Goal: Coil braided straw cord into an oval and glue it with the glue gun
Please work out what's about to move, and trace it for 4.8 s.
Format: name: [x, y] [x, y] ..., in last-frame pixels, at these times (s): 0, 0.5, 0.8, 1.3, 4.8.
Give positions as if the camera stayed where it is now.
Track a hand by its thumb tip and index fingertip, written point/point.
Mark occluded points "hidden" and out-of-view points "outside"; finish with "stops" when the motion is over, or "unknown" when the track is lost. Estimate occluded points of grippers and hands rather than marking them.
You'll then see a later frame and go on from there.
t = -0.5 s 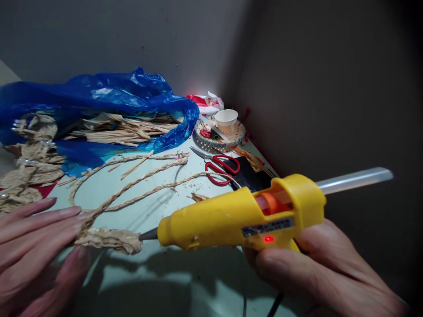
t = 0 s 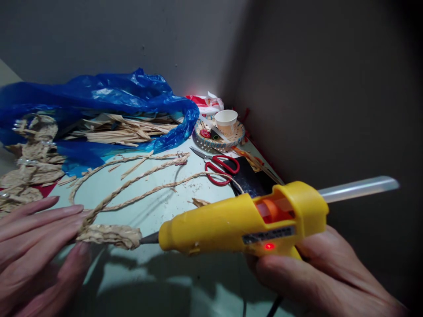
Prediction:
yellow hot glue gun: hidden [217, 195] [205, 206] [181, 206] [181, 206]
braided straw cord coil: hidden hidden [98, 196] [138, 210] [145, 238]

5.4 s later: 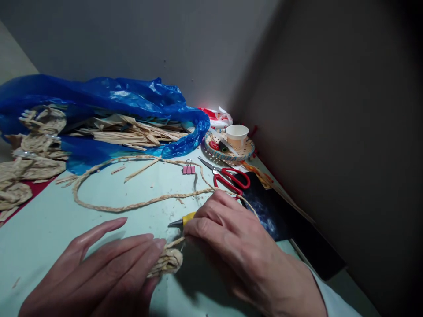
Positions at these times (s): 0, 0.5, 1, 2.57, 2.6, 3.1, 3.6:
braided straw cord coil: [165, 262] [165, 256] [160, 254] [166, 258] [167, 258] [163, 251] [151, 243]
right hand: [204, 233]/[186, 241] [194, 243]/[191, 262] [188, 250]/[180, 256] [203, 247]/[181, 250] [204, 246]/[181, 249] [199, 250]/[177, 238] [189, 242]/[168, 233]

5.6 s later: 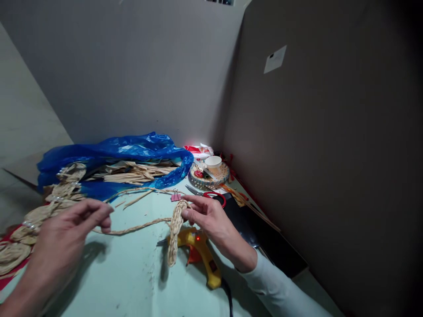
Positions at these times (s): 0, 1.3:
braided straw cord coil: [175, 229] [144, 257]
left hand: [114, 205]/[106, 219] [129, 217]/[138, 220]
right hand: [176, 212]/[172, 200] [138, 235]/[145, 210]

